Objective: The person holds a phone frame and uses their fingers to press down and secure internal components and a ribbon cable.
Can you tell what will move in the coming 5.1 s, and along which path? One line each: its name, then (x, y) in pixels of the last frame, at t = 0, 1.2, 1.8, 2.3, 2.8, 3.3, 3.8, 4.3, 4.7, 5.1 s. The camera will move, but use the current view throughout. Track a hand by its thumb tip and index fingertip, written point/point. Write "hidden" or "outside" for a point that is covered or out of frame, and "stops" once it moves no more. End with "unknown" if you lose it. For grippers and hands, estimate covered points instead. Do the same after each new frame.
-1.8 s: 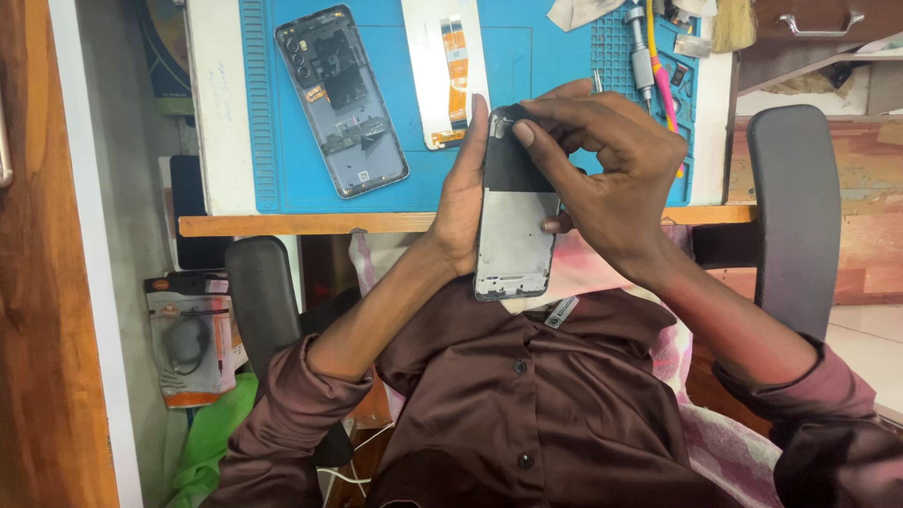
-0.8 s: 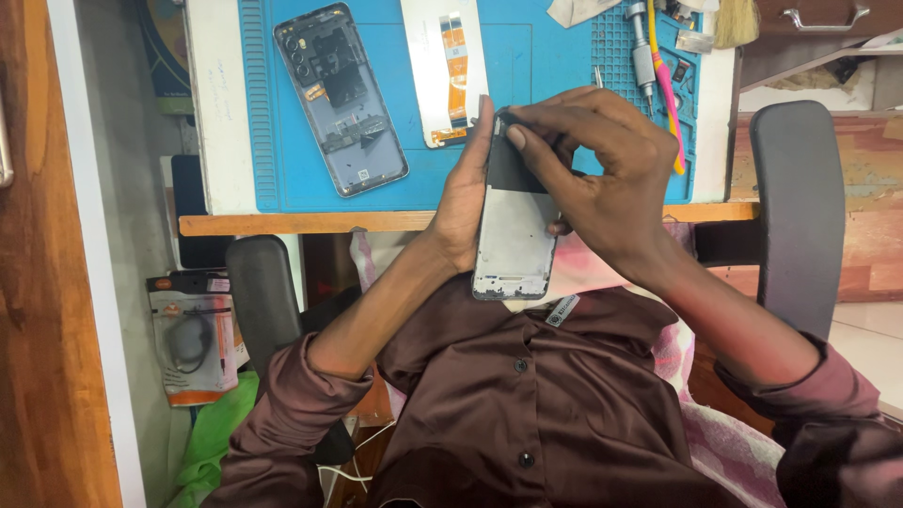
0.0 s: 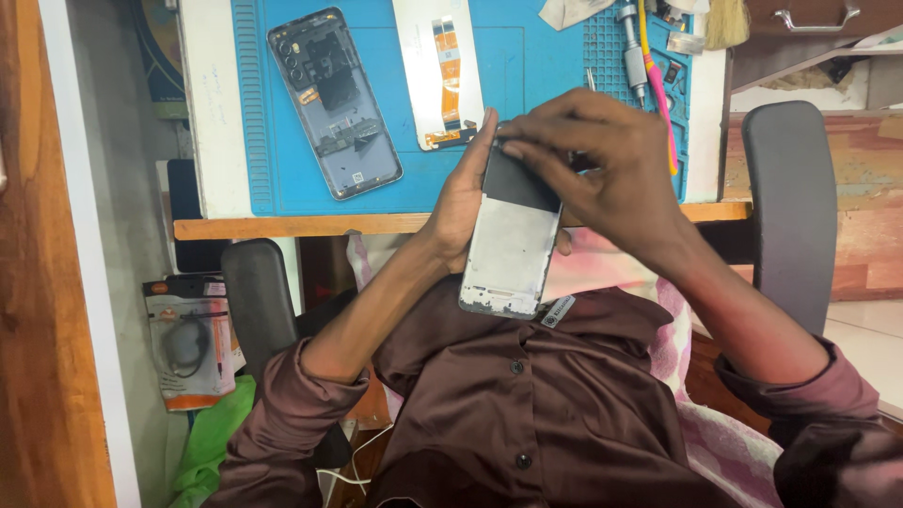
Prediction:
left hand: (483, 112)/(566, 151) (484, 112)/(553, 147) (482, 107)/(560, 142) (482, 109)/(550, 140) (485, 105)/(544, 145) (485, 111)/(550, 137) (483, 109)/(544, 141) (479, 108)/(537, 142) (476, 113)/(535, 146) (478, 108)/(522, 134)
right hand: (518, 148)/(514, 127) (514, 139)/(517, 113) (519, 133)/(519, 109) (513, 131)/(516, 106) (505, 148)/(508, 126) (513, 130)/(514, 115) (508, 148)/(508, 126) (502, 153)/(500, 131) (503, 142)/(501, 117) (497, 152)/(499, 127)

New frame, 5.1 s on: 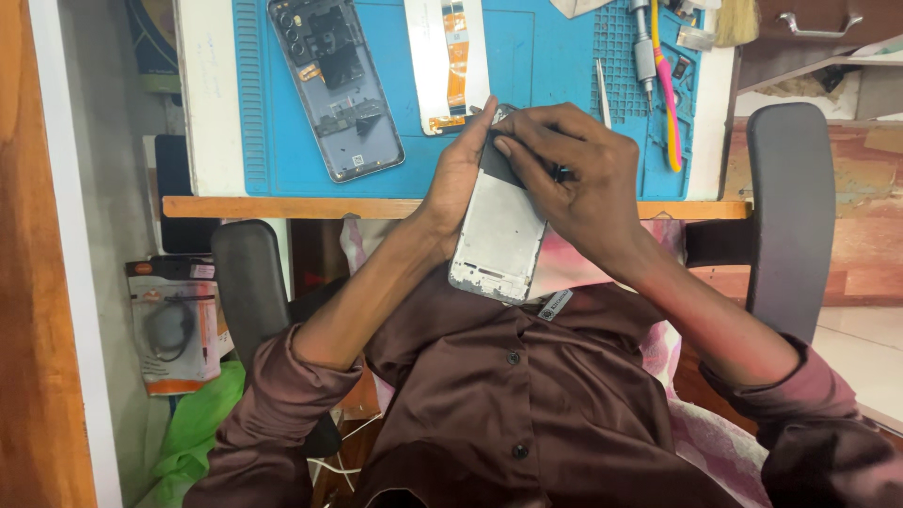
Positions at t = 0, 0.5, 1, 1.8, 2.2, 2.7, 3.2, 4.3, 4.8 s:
left hand: (487, 101)/(530, 129) (484, 106)/(524, 134) (485, 99)/(527, 130) (482, 97)/(560, 124) (482, 96)/(564, 121) (488, 100)/(538, 124) (498, 92)/(555, 129) (495, 104)/(543, 127) (492, 106)/(551, 129)
right hand: (507, 145)/(509, 120) (502, 155)/(503, 132) (507, 140)/(509, 118) (494, 174)/(497, 155) (496, 164)/(498, 143) (526, 127)/(533, 98) (517, 150)/(518, 128) (526, 130)/(531, 105) (528, 124)/(535, 102)

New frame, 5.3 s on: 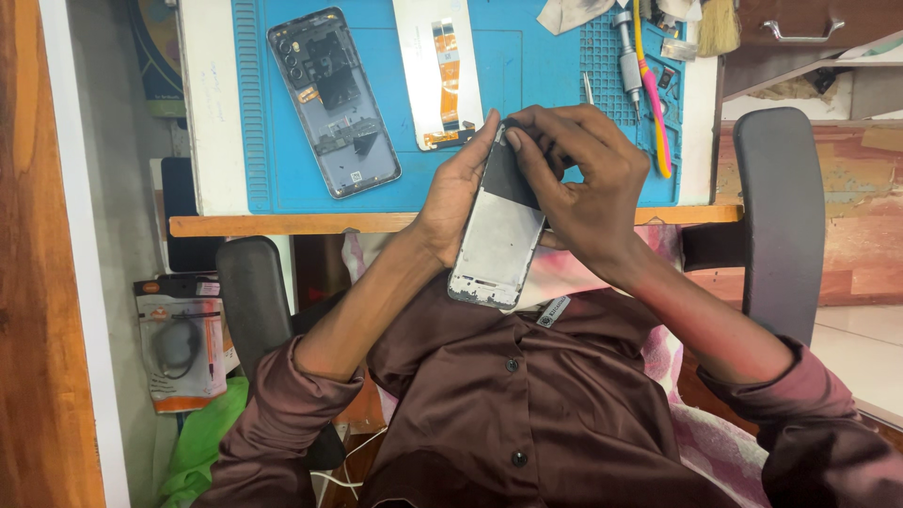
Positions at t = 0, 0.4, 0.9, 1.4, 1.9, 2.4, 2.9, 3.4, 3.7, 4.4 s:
black and silver phone frame: (508, 213) (507, 214) (503, 216) (501, 217) (500, 217) (497, 210) (490, 208) (494, 204) stops
left hand: (486, 118)/(537, 142) (481, 122)/(541, 151) (481, 113)/(550, 141) (480, 111)/(546, 143) (482, 116)/(528, 143) (472, 111)/(549, 135) (460, 104)/(549, 130) (459, 103)/(542, 125) (454, 108)/(538, 125) (449, 97)/(533, 113)
right hand: (517, 135)/(523, 110) (515, 142)/(518, 121) (514, 137)/(520, 112) (508, 148)/(511, 128) (505, 155)/(502, 132) (487, 180)/(486, 157) (475, 197)/(474, 176) (480, 190)/(476, 173) (470, 207)/(468, 190) (469, 217)/(462, 197)

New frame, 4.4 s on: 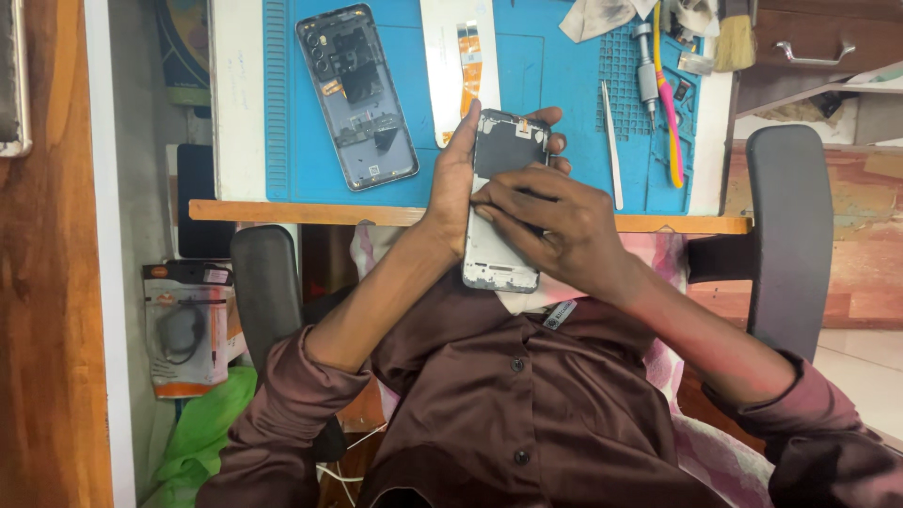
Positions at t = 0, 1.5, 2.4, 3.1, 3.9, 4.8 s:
left hand: (473, 99)/(555, 117) (469, 97)/(553, 115) (469, 98)/(547, 110) (461, 94)/(548, 114) (454, 90)/(537, 101) (454, 85)/(543, 99)

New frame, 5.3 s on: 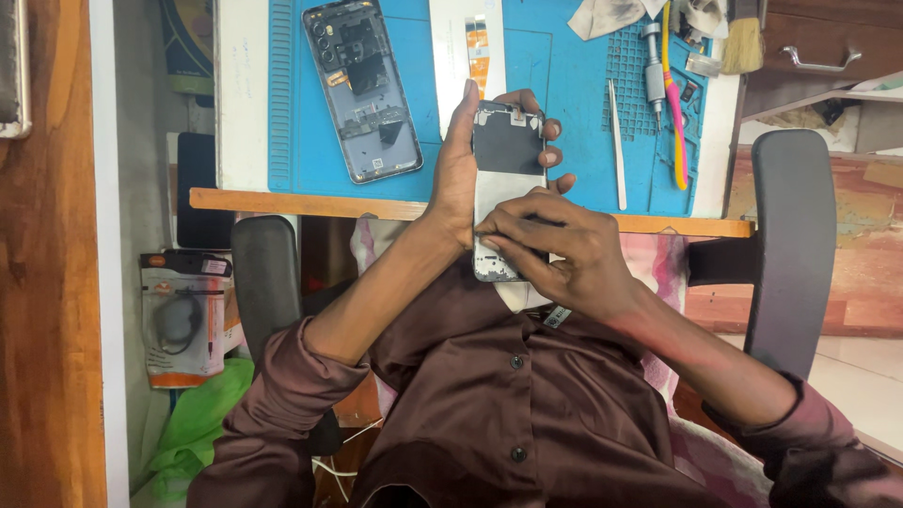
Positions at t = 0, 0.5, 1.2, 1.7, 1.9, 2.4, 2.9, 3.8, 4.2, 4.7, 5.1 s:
left hand: (467, 83)/(531, 113) (463, 83)/(526, 113) (463, 80)/(524, 111) (460, 72)/(517, 99) stops
right hand: (497, 246)/(487, 229) (502, 248)/(488, 226) (494, 240)/(487, 223) (493, 250)/(488, 233) (494, 247)/(492, 225) (495, 242)/(492, 221) (490, 255)/(480, 240) (496, 235)/(492, 211) (496, 240)/(492, 221) (494, 237)/(492, 221) (496, 263)/(486, 244)

